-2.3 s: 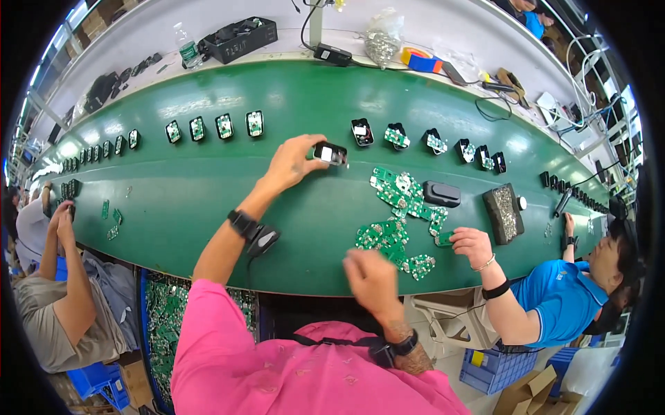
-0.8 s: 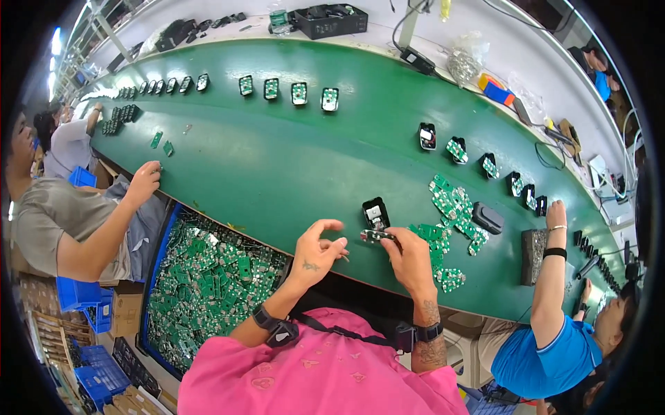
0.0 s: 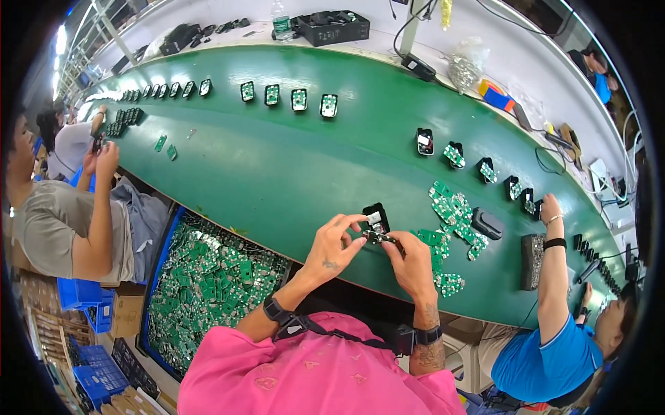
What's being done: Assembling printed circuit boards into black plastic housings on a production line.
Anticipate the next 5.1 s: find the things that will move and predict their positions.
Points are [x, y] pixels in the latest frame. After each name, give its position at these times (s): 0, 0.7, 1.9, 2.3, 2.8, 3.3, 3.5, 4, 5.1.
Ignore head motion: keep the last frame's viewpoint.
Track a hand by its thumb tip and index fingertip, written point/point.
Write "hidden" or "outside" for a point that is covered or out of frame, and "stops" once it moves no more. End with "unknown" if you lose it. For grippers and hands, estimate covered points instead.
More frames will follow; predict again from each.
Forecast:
black plastic housing: [375, 219] [375, 219] [374, 219] [373, 238] [376, 230] [377, 240] [381, 240] [384, 234] [393, 239]
green circuit board: [378, 237] [376, 243] [381, 222] [377, 223] [378, 230] [378, 240] [374, 242] [384, 242] [393, 251]
left hand: [361, 241]/[365, 220] [359, 241]/[364, 225] [365, 225]/[366, 203] [370, 231]/[375, 207] [373, 249]/[374, 211] [375, 247]/[381, 225] [378, 248]/[383, 225] [377, 250]/[381, 216] [382, 258]/[396, 222]
right hand: [386, 243]/[390, 236] [386, 249]/[388, 240] [387, 226]/[392, 219] [384, 227]/[389, 219] [386, 234]/[390, 225] [389, 245]/[398, 231] [382, 249]/[383, 240] [393, 254]/[394, 252] [395, 262]/[399, 261]

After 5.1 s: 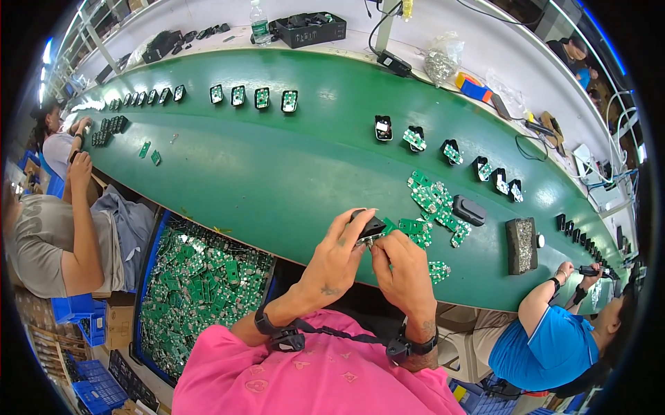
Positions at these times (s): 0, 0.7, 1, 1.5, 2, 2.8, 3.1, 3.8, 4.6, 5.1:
black plastic housing: [369, 225] [376, 232] [374, 245] [390, 252] [407, 281] [402, 281] [407, 270] [418, 245] [422, 239] [318, 116]
green circuit board: [371, 238] [380, 243] [377, 248] [392, 258] [411, 288] [407, 284] [407, 269] [418, 244] [422, 238] [317, 115]
left hand: [361, 246]/[371, 209] [365, 250]/[376, 215] [358, 248]/[359, 218] [374, 257]/[375, 224] [382, 266]/[391, 237] [364, 267]/[382, 237] [384, 266]/[395, 241] [396, 247]/[399, 227] [397, 242]/[404, 225] [311, 116]/[315, 106]
right hand: [375, 249]/[378, 248] [378, 251]/[379, 249] [374, 249]/[379, 248] [373, 261]/[377, 253] [389, 269]/[384, 276] [388, 267]/[388, 270] [398, 265]/[400, 275] [407, 250]/[411, 238] [409, 240]/[411, 223] [336, 247]/[346, 231]

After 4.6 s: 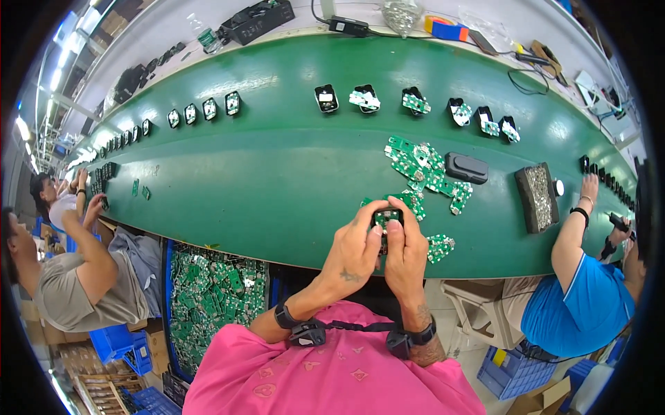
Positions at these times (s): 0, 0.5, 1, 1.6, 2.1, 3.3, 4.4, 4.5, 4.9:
black plastic housing: [387, 227] [259, 110] [236, 105] stops
green circuit board: [387, 226] [258, 110] [236, 104] stops
black plastic housing: [326, 99] [326, 99] [326, 99] [331, 194] [335, 195] [337, 194] [345, 219] [346, 220] [353, 233]
green circuit board: [367, 202] [367, 202] [367, 202] [370, 229] [346, 238] [353, 202] [346, 225] [346, 227] [354, 241]
left hand: [377, 227]/[383, 205] [272, 111]/[274, 99] [320, 108]/[304, 77] [340, 221]/[331, 169] [331, 229]/[339, 236] [348, 217]/[342, 169] [351, 233]/[355, 201] [351, 235]/[355, 202] [355, 250]/[358, 213]
right hand: [391, 223]/[391, 201] [323, 240]/[329, 221] [368, 229]/[374, 216] [383, 237]/[379, 232] [367, 240]/[364, 242] [366, 196]/[368, 207] [353, 234]/[353, 225] [354, 235]/[354, 225] [355, 247]/[354, 241]

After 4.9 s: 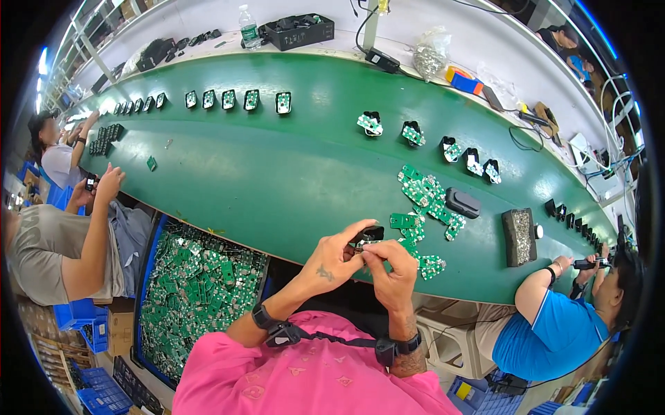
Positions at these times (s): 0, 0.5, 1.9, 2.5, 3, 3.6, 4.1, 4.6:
black plastic housing: [367, 238] [369, 234] [371, 217] [373, 220] [372, 229] [374, 229] [366, 230] [373, 237]
green circuit board: [365, 246] [370, 241] [373, 231] [374, 236] [370, 240] [374, 243] [369, 235] [369, 244]
left hand: [363, 255]/[371, 222] [363, 251]/[373, 218] [361, 245]/[377, 199] [359, 247]/[379, 202] [360, 252]/[376, 203] [363, 255]/[378, 201] [368, 252]/[372, 210] [377, 254]/[381, 210]
right hand: [367, 251]/[367, 245] [369, 248]/[372, 240] [381, 245]/[384, 243] [380, 248]/[381, 245] [381, 250]/[382, 248] [379, 254]/[384, 251] [387, 244]/[393, 243] [373, 253]/[379, 251]

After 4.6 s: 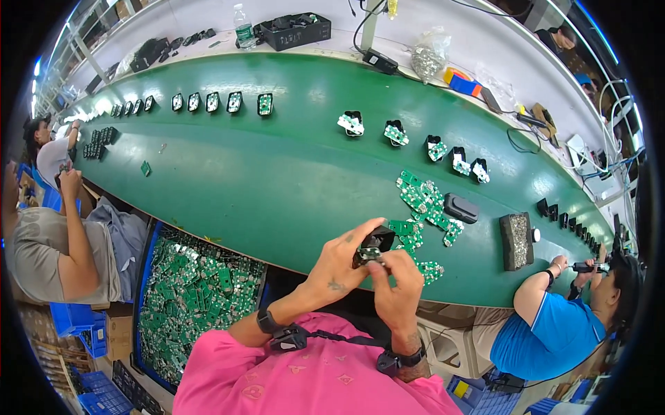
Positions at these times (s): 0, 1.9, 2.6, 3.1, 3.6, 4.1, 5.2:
black plastic housing: [374, 246] [345, 206] [301, 129] [286, 102] [273, 110] stops
green circuit board: [370, 253] [346, 205] [301, 129] [287, 101] [273, 108] stops
black plastic housing: [351, 123] [351, 123] [351, 123] [351, 123] [314, 122] [322, 211] [357, 250]
green circuit board: [350, 124] [350, 124] [350, 124] [350, 124] [314, 124] [324, 209] [344, 261]
left hand: [377, 262]/[381, 219] [343, 196]/[349, 193] [301, 128]/[304, 124] [287, 101]/[280, 88] [325, 156]/[312, 134] [340, 214]/[355, 193] [362, 258]/[363, 217]
right hand: [374, 262]/[380, 260] [364, 202]/[360, 186] [335, 229]/[343, 203] [342, 169]/[359, 156] [330, 150]/[342, 139] [368, 214]/[369, 186] [363, 254]/[364, 249]

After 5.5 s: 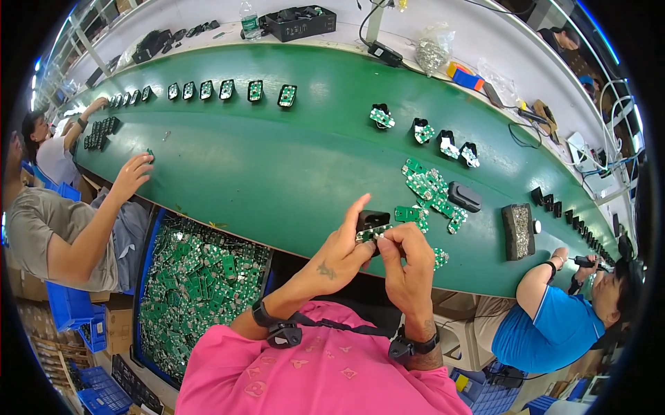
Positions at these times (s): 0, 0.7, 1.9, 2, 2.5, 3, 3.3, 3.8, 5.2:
black plastic housing: [373, 223] [384, 230] [396, 235] [397, 236] [387, 228] [373, 234] [389, 241] [393, 232] [383, 226]
green circuit board: [373, 233] [385, 245] [396, 249] [397, 250] [386, 241] [383, 249] [395, 252] [392, 247] [383, 226]
left hand: [367, 244]/[365, 197] [371, 257]/[369, 189] [380, 261]/[385, 196] [383, 261]/[385, 196] [374, 251]/[378, 195] [376, 262]/[382, 213] [392, 258]/[397, 215] [373, 242]/[392, 199] [372, 221]/[378, 203]
right hand: [380, 242]/[384, 241] [390, 256]/[392, 253] [398, 263]/[401, 261] [399, 263]/[402, 262] [391, 251]/[394, 248] [392, 254]/[393, 257] [408, 250]/[403, 257] [398, 248]/[399, 253] [389, 221]/[391, 199]

